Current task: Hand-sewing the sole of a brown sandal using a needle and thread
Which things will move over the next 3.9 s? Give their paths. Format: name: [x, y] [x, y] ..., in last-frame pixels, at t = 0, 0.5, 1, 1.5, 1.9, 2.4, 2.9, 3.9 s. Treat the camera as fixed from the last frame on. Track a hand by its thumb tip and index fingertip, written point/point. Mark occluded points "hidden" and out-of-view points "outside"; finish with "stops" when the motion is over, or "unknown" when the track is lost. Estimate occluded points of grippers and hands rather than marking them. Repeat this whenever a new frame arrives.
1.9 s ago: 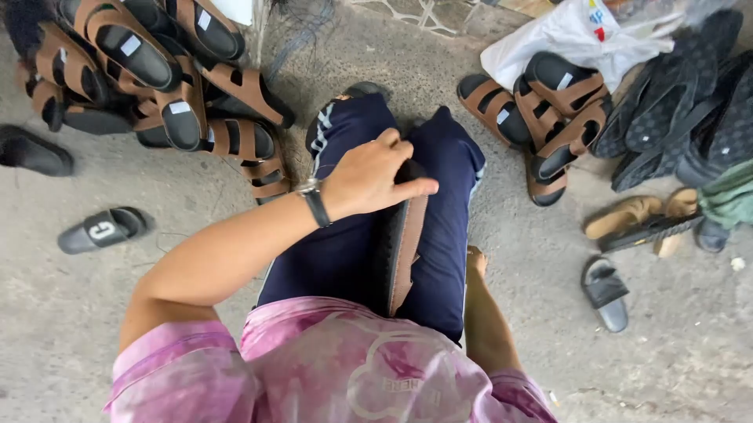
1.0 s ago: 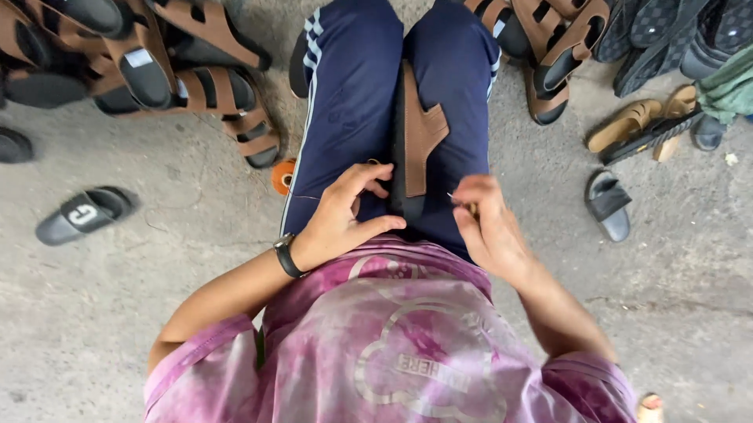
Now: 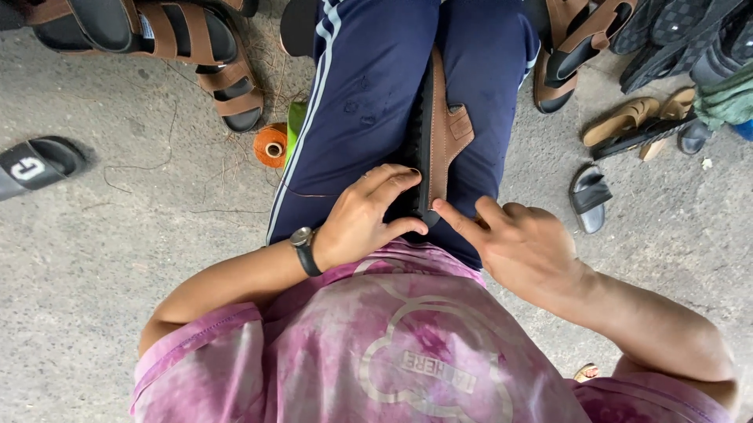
brown sandal with black sole: [437, 137] [430, 131] [429, 151] [437, 157] [437, 154] [439, 151] [437, 146] [435, 143]
sewing awl needle: [440, 213] [416, 220] [421, 230] [427, 231] stops
thin orange thread: [311, 195] [300, 196] [297, 215] [452, 221] [314, 219] [316, 217] [313, 213] [303, 208]
left hand: [427, 225]/[423, 175] [412, 243]/[408, 195] [399, 247]/[386, 250] [412, 252]/[412, 202] [415, 246]/[420, 192] stops
right hand: [492, 221]/[437, 203] [419, 235]/[419, 215] [419, 241]/[424, 221] [603, 262]/[614, 254] [442, 239]/[438, 229] [462, 248]/[443, 228] [460, 239]/[433, 220] [447, 238]/[433, 220]

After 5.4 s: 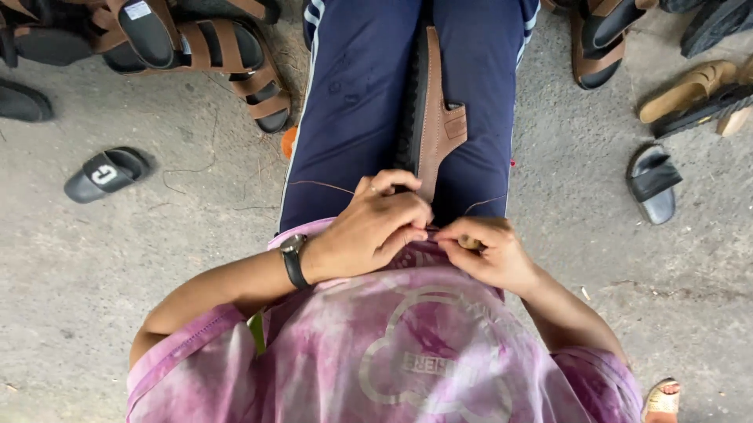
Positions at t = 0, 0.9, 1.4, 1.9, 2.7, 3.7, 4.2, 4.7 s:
sewing awl needle: [447, 239] [437, 225] [542, 309] [452, 247] [429, 202] [430, 208] [439, 217] [448, 226]
thin orange thread: [327, 184] [308, 203] [439, 238] [423, 225] [327, 165] [307, 204] [456, 213] [425, 201]
left hand: [427, 233]/[416, 231] [416, 233]/[409, 167] [402, 226]/[366, 218] [401, 175]/[414, 201] [407, 216]/[405, 170] [413, 209]/[411, 194] [418, 232]/[402, 236] [407, 175]/[415, 200]
right hand: [442, 246]/[438, 238] [450, 243]/[444, 209] [530, 307]/[524, 294] [448, 240]/[436, 234] [457, 210]/[427, 193] [474, 216]/[446, 197] [461, 224]/[450, 211] [449, 235]/[440, 201]

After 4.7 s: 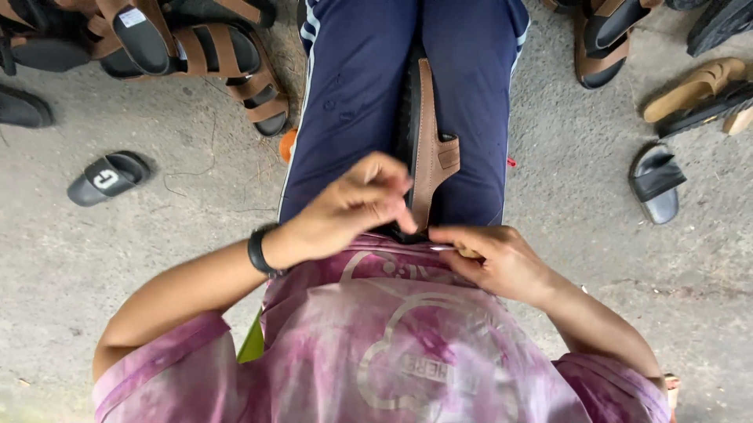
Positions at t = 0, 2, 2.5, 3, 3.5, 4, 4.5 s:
brown sandal with black sole: [424, 143] [426, 139] [425, 140] [426, 142] [424, 127] [424, 140] [426, 150]
sewing awl needle: [445, 248] [437, 229] [455, 225] [452, 227] [449, 229] [428, 209] [414, 221]
thin orange thread: [420, 231] [325, 198] [332, 197] [461, 209] [399, 170] [394, 199] [316, 183]
left hand: [402, 207]/[411, 229] [416, 230]/[414, 236] [425, 240]/[412, 236] [410, 237]/[386, 205] [407, 114]/[417, 152] [408, 223]/[406, 168] [412, 239]/[405, 191]
right hand: [445, 257]/[437, 224] [466, 233]/[443, 223] [497, 227]/[502, 217] [577, 210]/[553, 206] [438, 226]/[428, 224] [457, 221]/[427, 201] [427, 227]/[419, 212]

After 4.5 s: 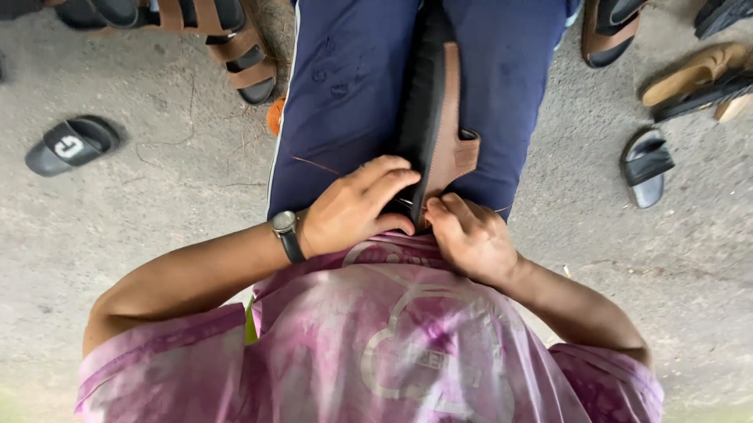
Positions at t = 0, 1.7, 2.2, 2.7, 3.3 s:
brown sandal with black sole: [441, 132] [436, 129] [459, 120] [446, 127] [445, 123]
sewing awl needle: [421, 208] [482, 230] [453, 232] [445, 202] [432, 200]
thin orange thread: [318, 166] [472, 194] [419, 151] [332, 149] [405, 214]
left hand: [421, 229]/[416, 177] [411, 227]/[384, 208] [404, 42]/[386, 100] [423, 211]/[426, 152] [400, 206]/[416, 204]
right hand: [435, 215]/[427, 199] [516, 252]/[515, 222] [451, 224]/[441, 206] [475, 212]/[443, 189] [437, 211]/[439, 193]

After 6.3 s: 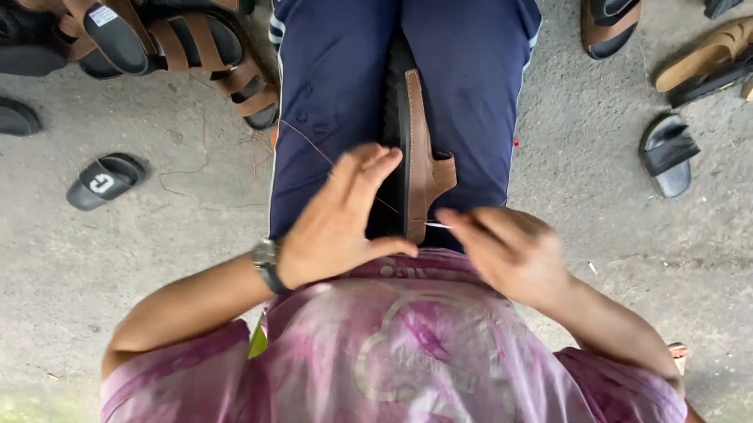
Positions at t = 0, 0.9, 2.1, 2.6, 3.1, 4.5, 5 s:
sewing awl needle: [439, 226] [406, 211] hidden [461, 242] [416, 206] [436, 233] [464, 223]
thin orange thread: [312, 145] [300, 171] [435, 211] [414, 224] [376, 196] [300, 204] [306, 202]
left hand: [415, 242]/[394, 146] [407, 238]/[398, 160] [397, 240]/[372, 250] [387, 185]/[412, 213] [364, 177]/[363, 125] [411, 223]/[416, 224] [415, 236]/[393, 236]
right hand: [472, 228]/[457, 213] [423, 218]/[415, 203] unknown

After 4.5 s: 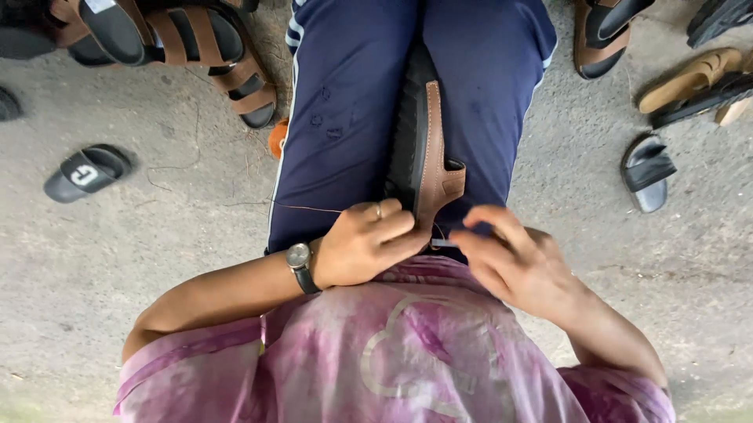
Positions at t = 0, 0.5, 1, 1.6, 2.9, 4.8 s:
brown sandal with black sole: [427, 153] [426, 153] [422, 157] [430, 146] [428, 155] [418, 165]
sewing awl needle: [444, 243] [470, 233] [460, 236] [446, 238] [431, 212] hidden
thin orange thread: [312, 209] [317, 207] [467, 218] [401, 167] [295, 217] [462, 210]
left hand: [421, 233]/[425, 233] [424, 245]/[402, 244] [414, 248]/[392, 202] [386, 70]/[377, 133] [410, 215]/[405, 206] [411, 259]/[396, 220]
right hand: [471, 247]/[455, 232] [515, 239]/[515, 221] [620, 211]/[603, 200] [445, 221]/[432, 209] [462, 225]/[435, 204] unknown

